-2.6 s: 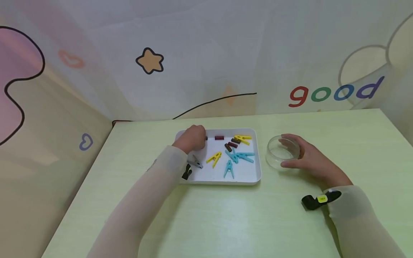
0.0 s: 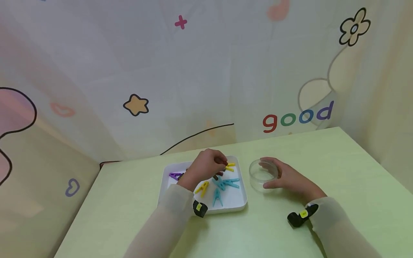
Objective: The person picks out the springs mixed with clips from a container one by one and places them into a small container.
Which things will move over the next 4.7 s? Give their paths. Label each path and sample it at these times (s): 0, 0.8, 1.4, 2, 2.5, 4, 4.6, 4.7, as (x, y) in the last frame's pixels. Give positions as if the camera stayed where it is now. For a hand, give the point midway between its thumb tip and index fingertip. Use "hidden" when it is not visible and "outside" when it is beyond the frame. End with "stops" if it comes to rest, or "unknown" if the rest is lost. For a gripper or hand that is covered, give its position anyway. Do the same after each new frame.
red spring: (226, 164) (236, 161) (244, 160) (250, 161) (260, 163) (264, 187) stops
left hand: (228, 162) (237, 160) (245, 161) (250, 161) (260, 162) (238, 155) (224, 161) (223, 160)

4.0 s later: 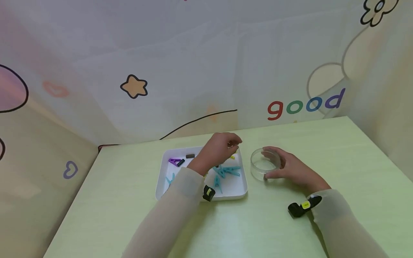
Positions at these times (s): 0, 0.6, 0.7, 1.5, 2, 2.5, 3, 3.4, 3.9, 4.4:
left hand: (240, 144) (225, 149) (224, 149) (223, 152) (226, 155) (226, 157) (226, 158) (226, 159) (226, 159) (226, 156)

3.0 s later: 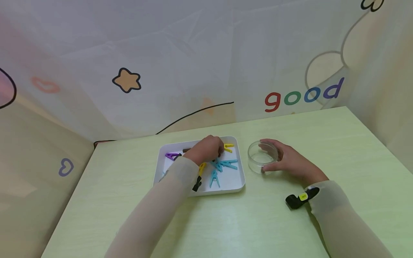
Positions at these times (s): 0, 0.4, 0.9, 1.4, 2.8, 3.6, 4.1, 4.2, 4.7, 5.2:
dark red spring: hidden hidden hidden hidden (230, 145) (235, 144) (240, 143) (242, 143) (246, 144) (250, 145)
left hand: (223, 153) (223, 153) (223, 153) (223, 150) (232, 145) (236, 144) (241, 143) (242, 144) (246, 144) (251, 145)

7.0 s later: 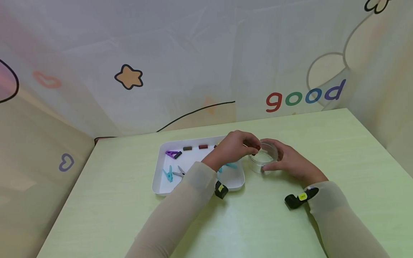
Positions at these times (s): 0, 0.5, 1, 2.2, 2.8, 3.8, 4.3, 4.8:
dark red spring: (257, 148) (257, 149) (257, 168) stops
left hand: (258, 148) (258, 149) (257, 148) (251, 143) (245, 141) (236, 139) (232, 140) (230, 140)

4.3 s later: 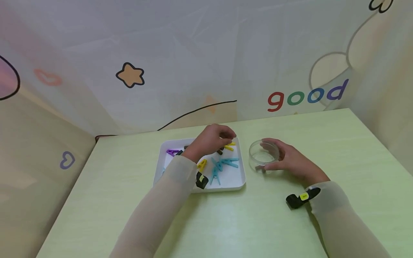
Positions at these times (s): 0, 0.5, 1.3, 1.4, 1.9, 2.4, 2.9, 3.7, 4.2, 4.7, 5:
left hand: (234, 139) (232, 139) (227, 142) (227, 143) (227, 143) (226, 145) (226, 146) (223, 148) stops

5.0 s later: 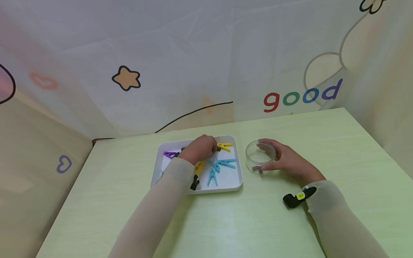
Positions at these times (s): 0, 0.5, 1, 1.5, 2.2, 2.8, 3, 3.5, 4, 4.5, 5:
brown spring: hidden hidden hidden hidden (217, 144) (224, 144) (226, 144) (228, 144) (231, 142) (235, 143) (241, 143)
left hand: (218, 150) (216, 151) (217, 151) (219, 149) (222, 146) (227, 145) (229, 146) (231, 145) (233, 143) (237, 143) (242, 143)

